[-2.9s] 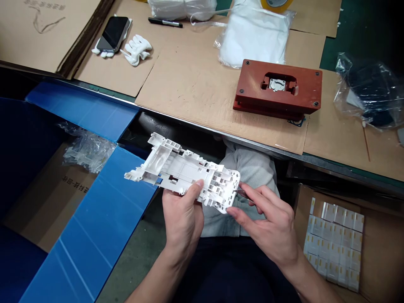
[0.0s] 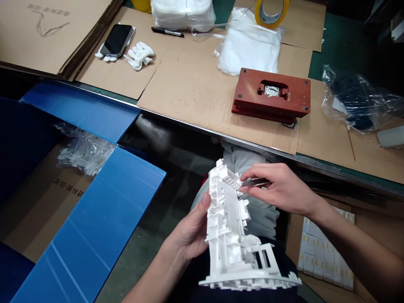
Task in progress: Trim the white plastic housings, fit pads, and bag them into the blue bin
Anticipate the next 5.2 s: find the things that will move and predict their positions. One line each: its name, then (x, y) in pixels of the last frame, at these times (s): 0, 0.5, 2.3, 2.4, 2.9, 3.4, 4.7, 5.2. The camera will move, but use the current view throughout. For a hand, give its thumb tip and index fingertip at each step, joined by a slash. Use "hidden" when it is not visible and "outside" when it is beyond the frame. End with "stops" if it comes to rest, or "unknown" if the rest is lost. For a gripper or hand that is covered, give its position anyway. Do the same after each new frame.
white plastic housing: (231, 226) (226, 210) (250, 212) (249, 212) (243, 201) (242, 206) (240, 189) (246, 193)
trimming knife with cream handle: (259, 183) (280, 168) (326, 226) (330, 230) (313, 220) (279, 210) (266, 200) (266, 213)
grey pad with yellow strips: hidden hidden (317, 208) (325, 208) (279, 202) (246, 199) (238, 194) (243, 202)
left hand: (214, 191)/(235, 185) (212, 191)/(229, 184) (235, 194)/(253, 178) (235, 194)/(250, 176) (233, 184)/(240, 175) (231, 179)/(243, 176) (248, 207)/(231, 170) (250, 208)/(235, 174)
right hand: (244, 187)/(242, 185) (266, 168)/(268, 176) (325, 204)/(324, 210) (325, 208)/(328, 215) (288, 212)/(288, 201) (255, 207)/(255, 198) (243, 199)/(239, 185) (247, 206)/(245, 194)

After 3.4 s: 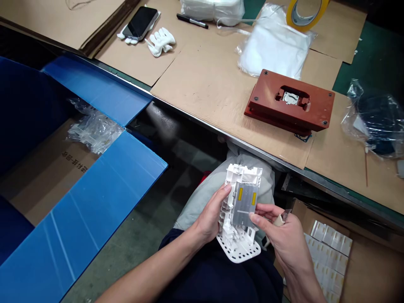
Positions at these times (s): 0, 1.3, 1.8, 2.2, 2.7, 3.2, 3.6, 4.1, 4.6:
white plastic housing: (240, 212) (240, 194) (245, 200) (246, 200) (244, 200) (243, 199) (243, 197) (244, 198) (224, 196)
trimming knife with cream handle: (276, 224) (265, 211) (262, 224) (264, 222) (263, 221) (262, 217) (260, 213) (263, 214) (315, 167)
grey pad with yellow strips: (244, 205) (238, 199) (241, 209) (243, 206) (241, 204) (240, 201) (240, 200) (242, 199) (224, 186)
left hand: (232, 183)/(245, 182) (245, 215)/(234, 173) (248, 216)/(237, 179) (250, 216)/(236, 176) (248, 213)/(238, 178) (245, 211)/(236, 177) (244, 210)/(236, 176) (247, 210)/(237, 175) (241, 200)/(223, 170)
right hand: (252, 215)/(254, 206) (241, 206)/(239, 190) (244, 213)/(244, 200) (244, 210)/(243, 198) (244, 209)/(243, 196) (243, 206)/(243, 193) (242, 205)/(242, 195) (244, 204)/(243, 196) (302, 163)/(297, 154)

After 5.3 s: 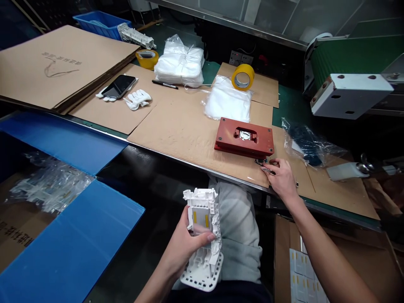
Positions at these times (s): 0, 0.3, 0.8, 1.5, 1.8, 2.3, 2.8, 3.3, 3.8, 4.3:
white plastic housing: (203, 236) (204, 236) (208, 239) (208, 232) (207, 225) (205, 220) (203, 216) (210, 230) stops
trimming knife with cream handle: (273, 172) (268, 183) (263, 208) (267, 246) (229, 279) (241, 242) (258, 253) (244, 249) stops
grey pad with yellow strips: (201, 220) (199, 218) (201, 226) (209, 218) (210, 216) (207, 215) hidden hidden hidden hidden
dark blue square gasket pad: (261, 162) (255, 170) (239, 196) (238, 217) (208, 242) (210, 241) (225, 244) (214, 229) stops
left hand: (217, 231)/(202, 205) (215, 233)/(207, 208) (218, 247)/(210, 215) (219, 226)/(209, 210) (216, 224)/(206, 208) (217, 224)/(204, 208) (211, 223)/(202, 211) (210, 233)/(205, 224) stops
right hand: (264, 168)/(262, 167) (260, 179)/(256, 175) (248, 203)/(246, 201) (245, 227)/(242, 217) (217, 262)/(207, 241) (222, 238)/(222, 246) (234, 242)/(236, 252) (227, 233)/(227, 245) stops

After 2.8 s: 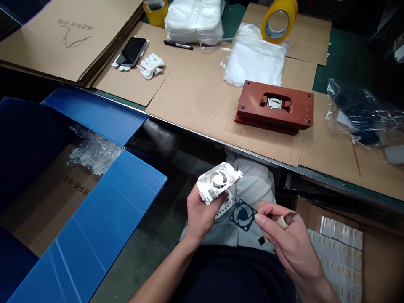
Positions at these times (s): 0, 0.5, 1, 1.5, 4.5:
white plastic housing: (220, 187) (227, 200) (228, 200) (228, 199) (265, 177)
trimming knife with cream handle: (279, 227) (265, 222) (265, 221) (265, 220) (325, 237)
dark blue square gasket pad: (243, 215) (233, 200) (233, 201) (233, 200) hidden
left hand: (228, 194)/(219, 183) (228, 203)/(222, 195) (229, 202)/(223, 196) (229, 202)/(223, 196) (280, 180)/(266, 169)
right hand: (253, 214)/(254, 223) (247, 205)/(245, 216) (246, 203)/(248, 217) (246, 202)/(248, 216) (329, 244)/(301, 195)

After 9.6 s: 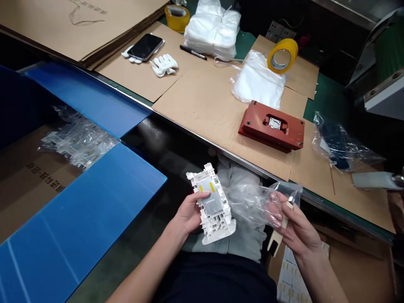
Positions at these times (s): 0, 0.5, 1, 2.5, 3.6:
white plastic housing: (211, 204) (216, 208) (222, 213) (222, 202) (217, 198)
trimming knife with cream handle: (282, 226) (287, 222) (269, 231) (256, 217) (234, 248)
grey pad with yellow strips: (210, 196) hidden hidden hidden (215, 188)
clear plastic bag: (262, 204) (301, 204) (256, 187) (221, 202) (212, 193)
right hand: (282, 200)/(276, 200) (267, 217)/(251, 204) (259, 227)/(243, 223) (230, 218)/(230, 220) (248, 214)/(238, 199)

